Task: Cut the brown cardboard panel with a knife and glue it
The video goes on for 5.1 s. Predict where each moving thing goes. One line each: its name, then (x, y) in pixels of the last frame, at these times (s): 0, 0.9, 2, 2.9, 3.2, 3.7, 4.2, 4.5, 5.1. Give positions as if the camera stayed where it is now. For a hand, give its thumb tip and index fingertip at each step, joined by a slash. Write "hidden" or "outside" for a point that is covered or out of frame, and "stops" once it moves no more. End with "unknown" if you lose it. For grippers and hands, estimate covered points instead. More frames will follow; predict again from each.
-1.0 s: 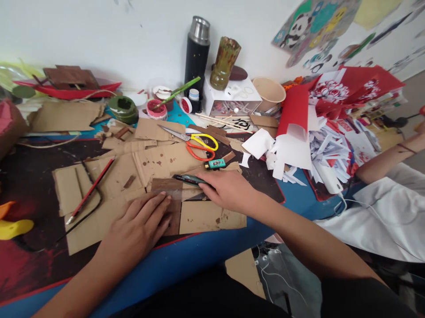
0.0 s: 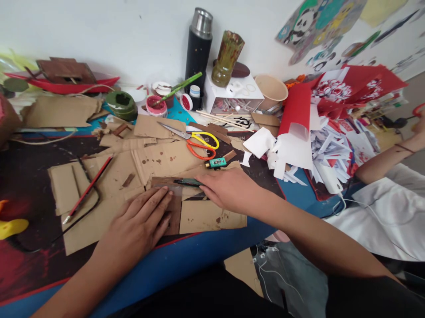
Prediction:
dark green utility knife: (189, 182) (188, 182) (181, 182) (178, 182) (177, 182) (178, 181) (181, 182) (180, 181) (177, 180)
left hand: (166, 218)/(174, 191) (165, 219)/(175, 193) (159, 220)/(177, 201) (161, 219)/(176, 198) (162, 217)/(174, 199) (164, 216)/(175, 197) stops
right hand: (201, 186)/(200, 183) (206, 185)/(202, 183) (205, 182)/(195, 180) (198, 185)/(191, 183) (198, 188)/(191, 186) (201, 180)/(193, 181) (203, 180)/(196, 181) (201, 179)/(194, 179) (198, 179)/(190, 180)

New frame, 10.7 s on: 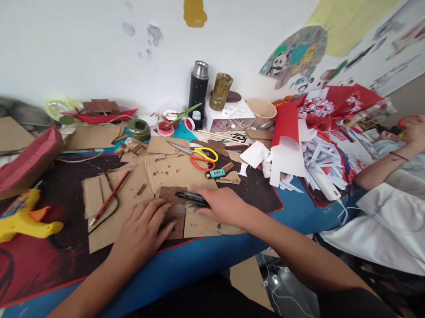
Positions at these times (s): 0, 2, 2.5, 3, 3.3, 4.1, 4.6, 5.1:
dark green utility knife: (193, 198) (209, 194) (210, 189) (206, 191) (194, 196) (190, 197) stops
dark brown cardboard panel: (173, 212) (167, 211) (164, 198) (179, 206) (174, 206) (177, 209) stops
clear plastic set square: (181, 208) (189, 199) (186, 193) (186, 198) (183, 201) (179, 204) stops
left hand: (173, 219)/(171, 205) (154, 196)/(151, 195) (149, 195)/(148, 188) unknown
right hand: (196, 212)/(196, 193) (209, 206)/(215, 201) (210, 204)/(220, 199) (205, 205)/(211, 199) (195, 209)/(203, 202) (190, 208)/(195, 198) stops

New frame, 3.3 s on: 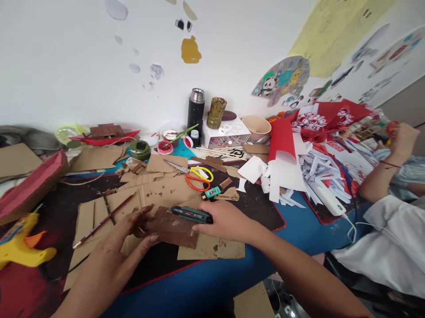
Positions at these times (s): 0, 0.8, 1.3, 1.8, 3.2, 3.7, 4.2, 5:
dark brown cardboard panel: (171, 227) (174, 230) (175, 230) (175, 229) (178, 223) stops
left hand: (150, 234)/(151, 209) (164, 247)/(167, 225) (156, 252)/(166, 230) (159, 249)/(166, 228) (165, 241)/(167, 227) (164, 243)/(170, 227) (163, 247)/(173, 225) (162, 248)/(172, 223)
right hand: (193, 230)/(201, 221) (188, 228)/(193, 217) (188, 228)/(193, 217) (187, 230)/(193, 217) (198, 229)/(200, 213) stops

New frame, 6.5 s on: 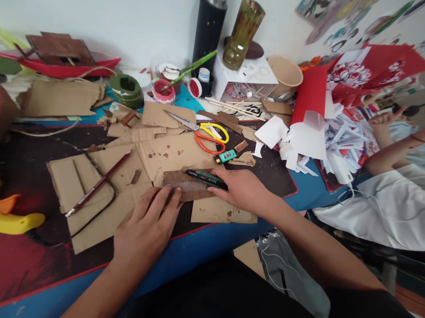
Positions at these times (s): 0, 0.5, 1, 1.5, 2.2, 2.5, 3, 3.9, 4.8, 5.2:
dark green utility knife: (207, 179) (207, 179) (201, 176) (190, 179) (189, 179) stops
right hand: (209, 188)/(211, 175) (210, 188)/(211, 175) (204, 184)/(200, 171) (201, 185)/(202, 179) (201, 186)/(200, 177) (206, 179)/(202, 176) (209, 180)/(201, 178) (213, 178)/(202, 177) (208, 178)/(204, 176) (211, 180)/(205, 178)

